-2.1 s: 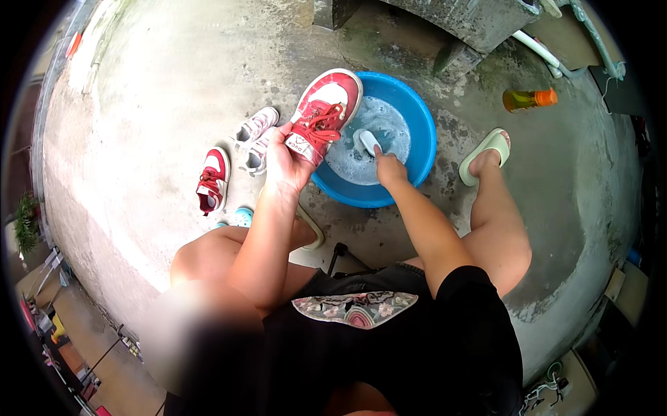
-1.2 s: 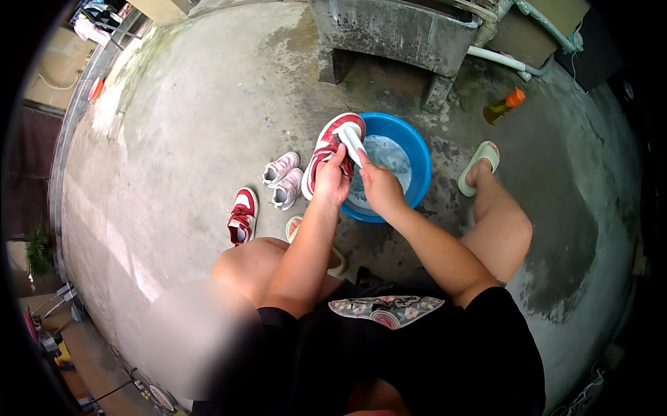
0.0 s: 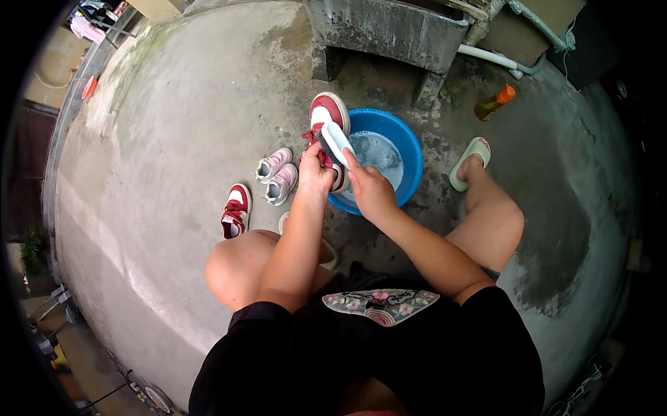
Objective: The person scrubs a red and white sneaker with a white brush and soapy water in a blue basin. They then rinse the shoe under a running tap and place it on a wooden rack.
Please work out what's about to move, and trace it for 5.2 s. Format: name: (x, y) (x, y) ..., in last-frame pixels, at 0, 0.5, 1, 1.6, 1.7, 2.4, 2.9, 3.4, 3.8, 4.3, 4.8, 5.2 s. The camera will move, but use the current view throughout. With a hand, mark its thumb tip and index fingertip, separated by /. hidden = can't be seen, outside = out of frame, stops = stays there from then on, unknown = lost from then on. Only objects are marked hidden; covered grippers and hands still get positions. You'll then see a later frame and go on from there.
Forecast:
red and white sneaker: (325, 133) (333, 137) (321, 125) (328, 137) (328, 148) (321, 136) (331, 146) (324, 143) (324, 141) (336, 140) (341, 136) (341, 135)
white scrub brush: (339, 147) (355, 114) (347, 103) (347, 102) (354, 111) (380, 171) (356, 113) (345, 143) (346, 146) (356, 118) (366, 99) (362, 100)
left hand: (320, 139)/(326, 133) (324, 135)/(329, 133) (312, 125)/(321, 122) (321, 139)/(326, 137) (319, 144)/(322, 141) (302, 146)/(312, 139) (318, 143)/(337, 136) (320, 142)/(338, 138) (320, 140)/(338, 136) (318, 138)/(341, 130) (343, 137)/(346, 130) (341, 136)/(344, 128)
right hand: (352, 178)/(346, 152) (362, 149)/(361, 121) (354, 140)/(356, 110) (356, 131)/(353, 105) (363, 133)/(361, 113) (386, 184)/(385, 172) (361, 142)/(357, 122) (351, 167)/(347, 147) (355, 173)/(351, 151) (364, 140)/(362, 118) (368, 132)/(367, 108) (369, 127)/(365, 105)

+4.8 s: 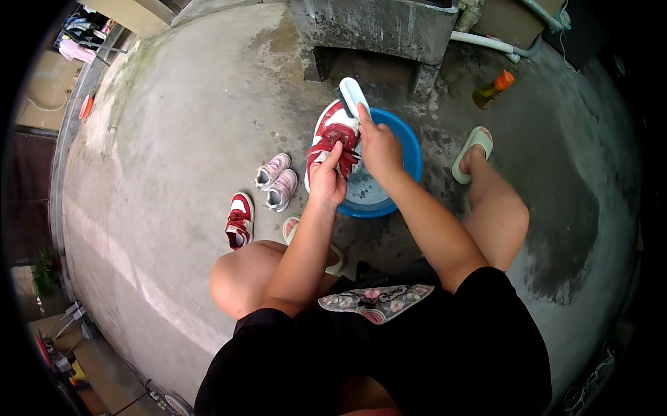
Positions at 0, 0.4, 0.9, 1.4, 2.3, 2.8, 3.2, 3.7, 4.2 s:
red and white sneaker: (332, 141) (333, 140) (319, 133) (319, 133) (314, 134) (310, 131) (317, 140) (312, 131) (326, 132)
white scrub brush: (355, 101) (351, 102) (350, 144) (353, 170) (360, 165) (367, 171) (335, 122) (352, 160) (367, 147)
left hand: (334, 143)/(337, 135) (332, 142)/(336, 133) (325, 143)/(324, 133) (309, 137)/(316, 130) (301, 136)/(312, 127) (285, 134)/(306, 121) (293, 135)/(319, 124) (293, 131)/(313, 122) (324, 135)/(325, 130)
right hand: (360, 135)/(357, 110) (360, 130)/(355, 107) (364, 177)/(353, 150) (361, 202)/(359, 176) (372, 196)/(367, 172) (376, 194)/(372, 170) (354, 157)/(345, 130) (367, 194)/(360, 169) (377, 172)/(377, 146)

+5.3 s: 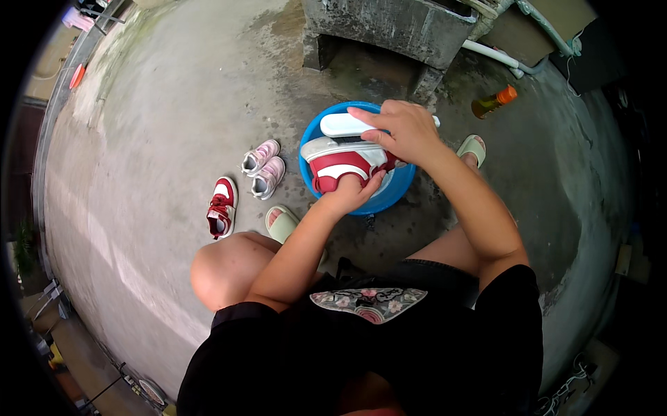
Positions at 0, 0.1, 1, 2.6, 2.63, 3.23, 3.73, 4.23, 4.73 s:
red and white sneaker: (348, 162) (335, 158) (316, 127) (305, 139) (306, 137) (318, 131) (311, 147) (329, 155) (331, 159)
white scrub brush: (352, 125) (339, 121) (385, 122) (383, 120) (386, 128) (373, 167) (350, 129) (344, 133) (344, 133)
left hand: (381, 175)/(378, 164) (370, 167)/(368, 159) (346, 145)/(345, 132) (337, 151)/(332, 138) (337, 150)/(332, 137) (339, 152)/(337, 142) (351, 151)/(349, 144) (365, 157)/(362, 154) (368, 165)/(366, 151)
right hand: (372, 136)/(356, 113) (360, 137)/(345, 112) (398, 139)/(392, 110) (390, 135)/(391, 117) (389, 140)/(392, 126) (387, 168)/(379, 156) (358, 132)/(381, 135) (355, 140)/(381, 137) (355, 139)/(383, 135)

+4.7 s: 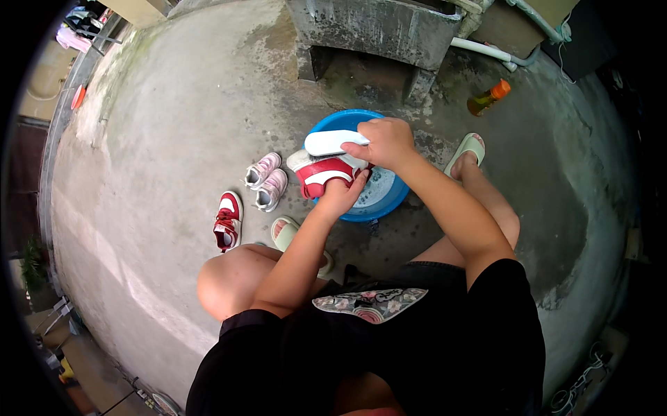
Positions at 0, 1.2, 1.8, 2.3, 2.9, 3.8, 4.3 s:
red and white sneaker: (327, 168) (328, 157) (311, 163) (313, 166) (324, 162) (323, 152) (327, 153)
white scrub brush: (338, 142) (377, 122) (343, 152) (352, 150) (374, 124) (359, 124) (363, 114)
left hand: (363, 172)/(361, 158) (348, 158)/(350, 154) (334, 158)/(339, 155) (336, 158)/(337, 156) (332, 157)/(336, 154) (302, 149)/(333, 137) (305, 148)/(335, 139)
right hand: (349, 147)/(376, 141) (381, 135)/(395, 135) (353, 169)/(353, 148) (357, 169)/(360, 149) (370, 138)/(375, 125) (359, 153)/(362, 131) (360, 144)/(359, 121)

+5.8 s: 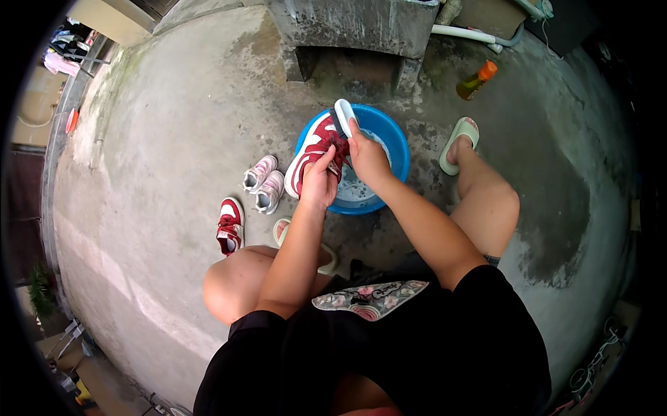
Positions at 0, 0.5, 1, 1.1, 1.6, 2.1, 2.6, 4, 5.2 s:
red and white sneaker: (317, 149) (331, 145) (312, 135) (307, 134) (316, 140) (307, 140) (314, 140) (327, 138) (314, 159)
white scrub brush: (346, 120) (356, 97) (342, 110) (335, 148) (342, 152) (350, 175) (354, 174) (379, 133) (344, 123)
left hand: (327, 144)/(336, 137) (324, 144)/(331, 137) (308, 139)/(310, 132) (295, 137)/(300, 129) (294, 137)/(304, 130) (292, 140)/(301, 132) (300, 145)/(308, 136) (295, 131)/(325, 123) (314, 147)/(339, 144)
right hand: (351, 144)/(353, 122) (356, 127)/(356, 105) (349, 140)/(348, 115) (344, 170)/(340, 143) (348, 175)/(345, 146) (358, 196)/(353, 170) (363, 194)/(359, 169) (388, 156)/(387, 128) (353, 145)/(349, 124)

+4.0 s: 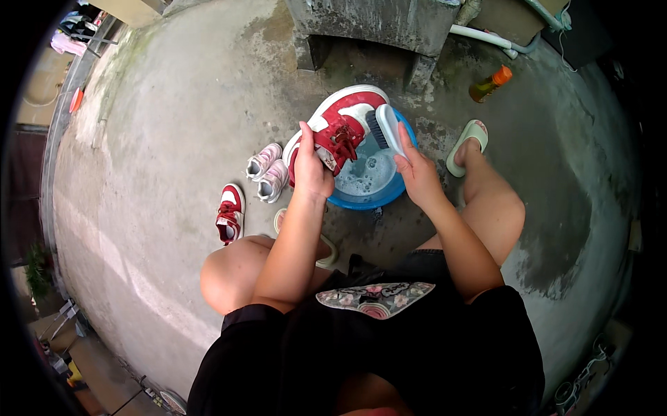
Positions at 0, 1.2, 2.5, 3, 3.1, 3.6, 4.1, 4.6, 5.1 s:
red and white sneaker: (336, 131) (320, 151) (307, 143) (318, 150) (313, 153) (312, 145) (334, 138) stops
white scrub brush: (389, 130) (353, 117) (339, 134) (359, 103) (349, 113) (348, 113) (373, 124) (380, 112) (391, 105)
left hand: (302, 123)/(334, 116) (321, 140)/(346, 138) (314, 138)/(330, 139) (330, 144)/(338, 146) (329, 145)/(336, 143) (335, 142)/(340, 140) (339, 144)/(339, 135) (337, 143)/(337, 136) (352, 158)/(345, 139)
right hand: (396, 155)/(397, 126) (361, 140)/(358, 118) (352, 152)/(350, 130) (362, 128)/(360, 108) (357, 137)/(354, 115) (356, 137)/(355, 113) (370, 150)/(376, 125) (383, 136)/(387, 111) (409, 126)/(395, 100)

